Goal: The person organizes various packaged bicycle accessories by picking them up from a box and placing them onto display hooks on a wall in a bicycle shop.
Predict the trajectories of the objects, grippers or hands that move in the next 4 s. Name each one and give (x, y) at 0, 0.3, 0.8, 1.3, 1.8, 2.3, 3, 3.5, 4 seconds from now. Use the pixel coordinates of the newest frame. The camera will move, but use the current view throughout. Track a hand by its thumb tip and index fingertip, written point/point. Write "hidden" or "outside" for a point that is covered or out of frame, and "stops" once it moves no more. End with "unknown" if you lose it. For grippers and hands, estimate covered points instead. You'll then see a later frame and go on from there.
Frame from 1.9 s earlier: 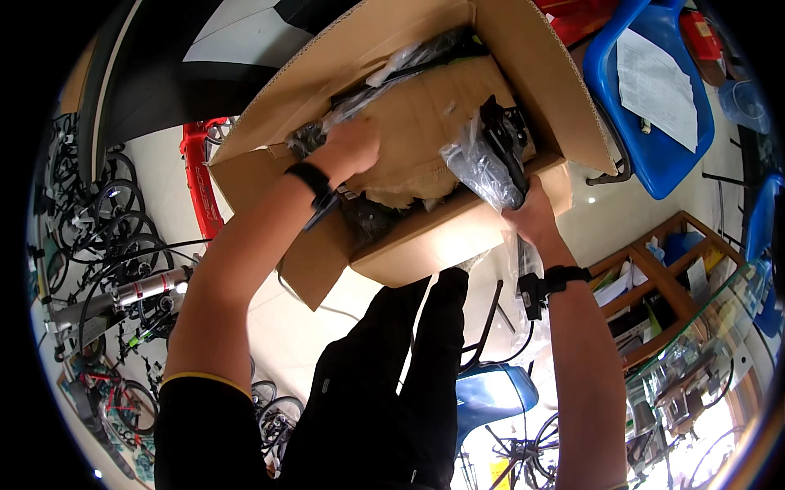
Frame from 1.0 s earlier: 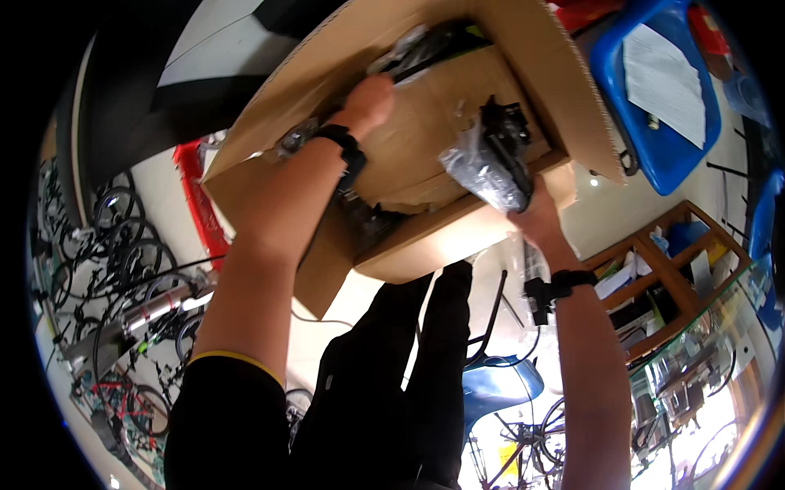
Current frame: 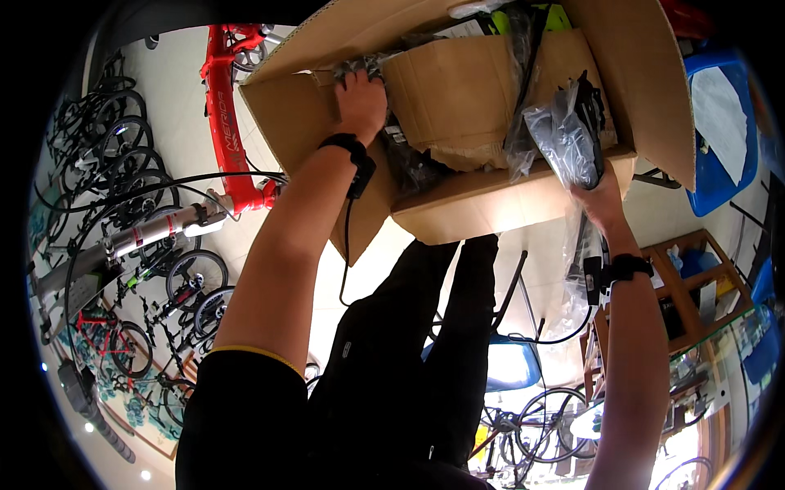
black kickstands in long clear plastic bag: (574, 159) (574, 156) (574, 160) (578, 158) (584, 153) (573, 144) (566, 145) (572, 146) (582, 141)
bottle cage sealed in clear bag: (359, 73) (361, 100) (359, 122) (501, 81) (509, 47) stops
bagged bottle cage with green and white backing: hidden hidden hidden hidden hidden (385, 76) (355, 107) (537, 7) (573, 26)
left hand: (373, 96)/(374, 88) (395, 133)/(393, 131) (399, 145)/(398, 138) (474, 79)/(485, 54) (379, 80)/(381, 83) (404, 85)/(398, 79) (369, 83)/(356, 73) (431, 40)/(441, 24) (414, 43)/(410, 35)

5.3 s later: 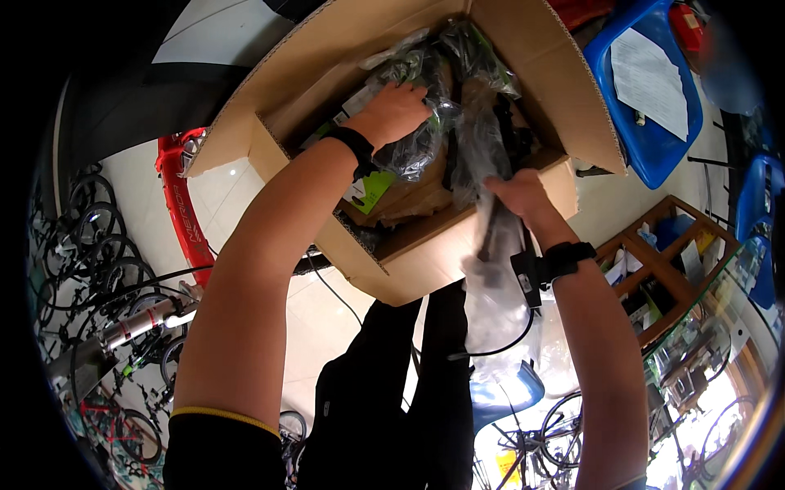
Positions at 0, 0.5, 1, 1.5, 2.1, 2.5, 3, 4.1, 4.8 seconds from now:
black kickstands in long clear plastic bag: (493, 202) (447, 279) (447, 279) (447, 279) (447, 279) (447, 279) (447, 279) hidden hidden
bottle cage sealed in clear bag: (427, 80) (390, 79) (372, 68) (346, 137) (299, 374) outside outside (188, 482) (108, 423)
bagged bottle cage with green and white backing: (478, 59) (478, 59) (448, 55) (440, 44) hidden hidden hidden outside (112, 447)
plastic-wrapped bottle cage with protruding green card: (399, 147) (392, 151) (421, 135) (423, 149) (289, 258) (200, 468) outside (174, 482) (110, 410)
left hand: (408, 116)/(421, 113) (355, 106)/(369, 93) (355, 99)/(362, 93) (354, 114)/(369, 113) (268, 243)/(286, 206) (184, 466)/(215, 467) outside (176, 471)/(176, 469) (118, 419)/(114, 421)
right hand: (486, 185)/(511, 192) (506, 103)/(520, 79) (504, 92)/(504, 75) (507, 75)/(505, 72) (652, 190)/(667, 171) unknown

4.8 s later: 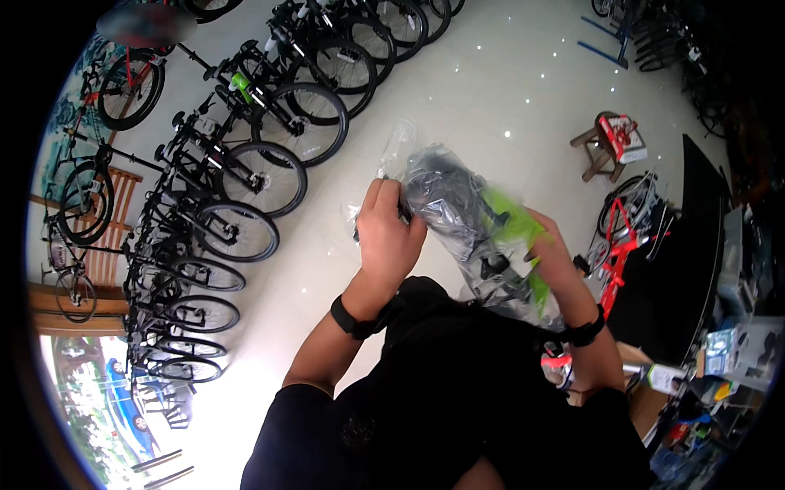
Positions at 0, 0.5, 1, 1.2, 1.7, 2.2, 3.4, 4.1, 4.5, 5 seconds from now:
bottle cage sealed in clear bag: (392, 165) (456, 53) outside outside outside (635, 12) (709, 65) (733, 108) (745, 129) (769, 171)
bagged bottle cage with green and white backing: (509, 288) (541, 142) (579, 79) (599, 58) (630, 30) (652, 23) (716, 68) (741, 105) (751, 123) (765, 156)
plastic-wrapped bottle cage with protruding green card: (456, 208) (531, 91) (591, 49) (607, 38) (625, 14) (654, 17) (723, 74) (747, 115) (756, 133) (768, 165)
left hand: (412, 211)/(403, 194) (452, 58)/(450, 50) outside outside outside (644, 6)/(649, 14) (719, 70)/(719, 73) (740, 110)/(741, 114) (751, 130)/(752, 135) (764, 161)/(765, 166)
right hand: (516, 233)/(512, 212) (561, 108)/(562, 104) (603, 65)/(603, 63) (619, 50)/(617, 49) (640, 23)/(643, 29) (663, 24)/(661, 26) (729, 77)/(729, 81) (746, 111)/(748, 112) (758, 132)/(758, 135) unknown

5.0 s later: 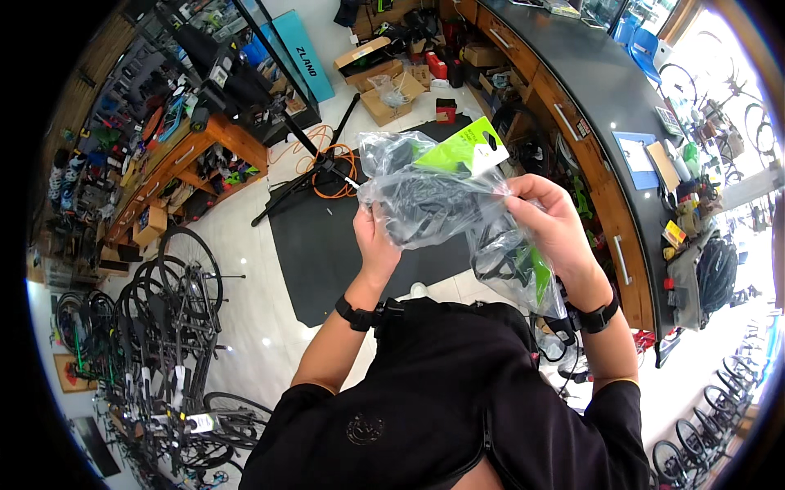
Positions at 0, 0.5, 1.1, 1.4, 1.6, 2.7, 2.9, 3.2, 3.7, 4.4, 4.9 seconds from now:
bottle cage sealed in clear bag: (390, 157) (429, 72) (429, 30) (419, 17) (408, 11) outside outside outside outside outside outside
bagged bottle cage with green and white backing: (515, 263) (524, 139) (506, 67) (481, 34) (449, 8) outside outside outside outside outside outside
plastic-wrapped bottle cage with protruding green card: (435, 194) (459, 97) (465, 43) (447, 20) (424, 7) outside outside outside outside outside outside
left hand: (383, 203)/(390, 186) (424, 104)/(427, 93) (428, 43)/(434, 50) (414, 26)/(421, 34) (397, 20)/(405, 24) outside outside outside outside outside outside
right hand: (506, 204)/(500, 201) (497, 100)/(487, 103) (492, 39)/(490, 45) (468, 16)/(466, 19) outside outside outside outside outside outside outside

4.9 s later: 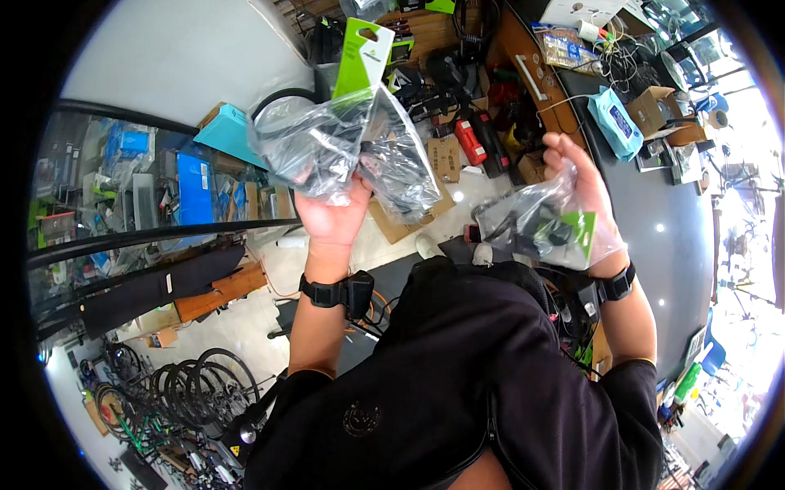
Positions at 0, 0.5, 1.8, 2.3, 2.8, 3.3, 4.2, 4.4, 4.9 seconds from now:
bottle cage sealed in clear bag: (399, 165) (382, 182) (355, 186) (397, 158) hidden hidden (389, 196) (379, 207) (363, 215)
bagged bottle cage with green and white backing: (542, 227) (554, 201) (587, 213) (561, 201) (523, 198) (538, 207) hidden hidden hidden
plastic-wrapped bottle cage with protruding green card: (316, 137) (304, 154) (290, 157) (350, 115) (481, 85) (514, 94) (343, 173) (330, 196) (317, 212)
left hand: (297, 164)/(327, 132) (290, 185)/(313, 155) (277, 191)/(300, 167) (323, 145)/(345, 124) (460, 98)/(473, 92) (502, 142)/(492, 116) (335, 200)/(342, 188) (327, 220)/(332, 209) (326, 240)/(323, 224)
right hand: (566, 141)/(546, 140) (601, 159)/(590, 165) (651, 166)/(635, 163) (588, 140)/(585, 146) (530, 152)/(512, 152) (543, 173)/(509, 149) unknown

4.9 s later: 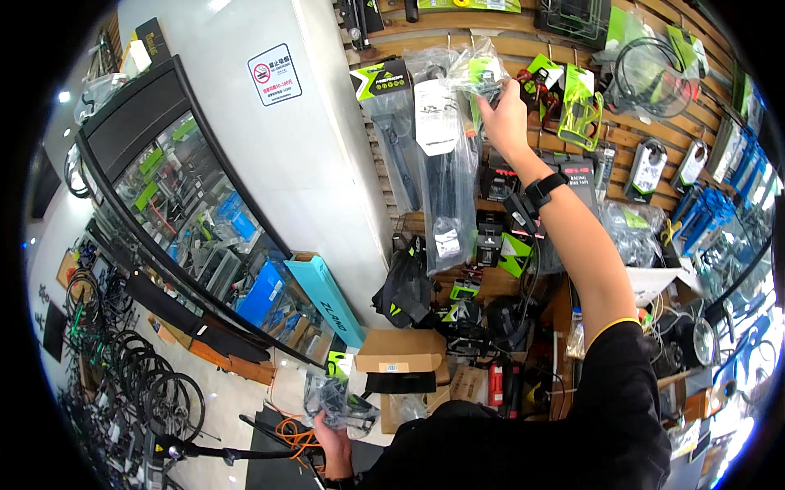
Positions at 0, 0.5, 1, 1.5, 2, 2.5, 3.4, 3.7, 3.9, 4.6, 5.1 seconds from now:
bottle cage sealed in clear bag: (356, 414) (356, 429) (362, 421) (363, 419) (359, 422) (348, 421) (382, 329) (394, 332) (405, 335) stops
bagged bottle cage with green and white backing: (478, 73) (471, 69) (464, 64) (471, 69) (476, 80) (462, 120) (471, 278) (490, 280) (504, 300) (569, 276) (567, 260)
plastic-wrapped bottle cage with protruding green card: (326, 392) (321, 410) (329, 405) (332, 405) (328, 401) (319, 402) (322, 301) (341, 295) (350, 297) stops
left hand: (320, 412)/(326, 401) (318, 428)/(322, 416) (324, 420)/(329, 409) (326, 420)/(330, 410) (321, 418)/(326, 408) (313, 419)/(317, 408) (313, 330)/(328, 315) (326, 325)/(345, 312) (334, 323)/(353, 313) stops
right hand: (477, 98)/(499, 85) (463, 86)/(484, 69) (467, 79)/(486, 60) (462, 75)/(469, 69) (460, 89)/(478, 80) (457, 129)/(469, 121) (500, 242)/(482, 244) (521, 257)/(503, 265) (543, 265)/(523, 273) (608, 237)/(568, 231) (603, 228)/(571, 219)

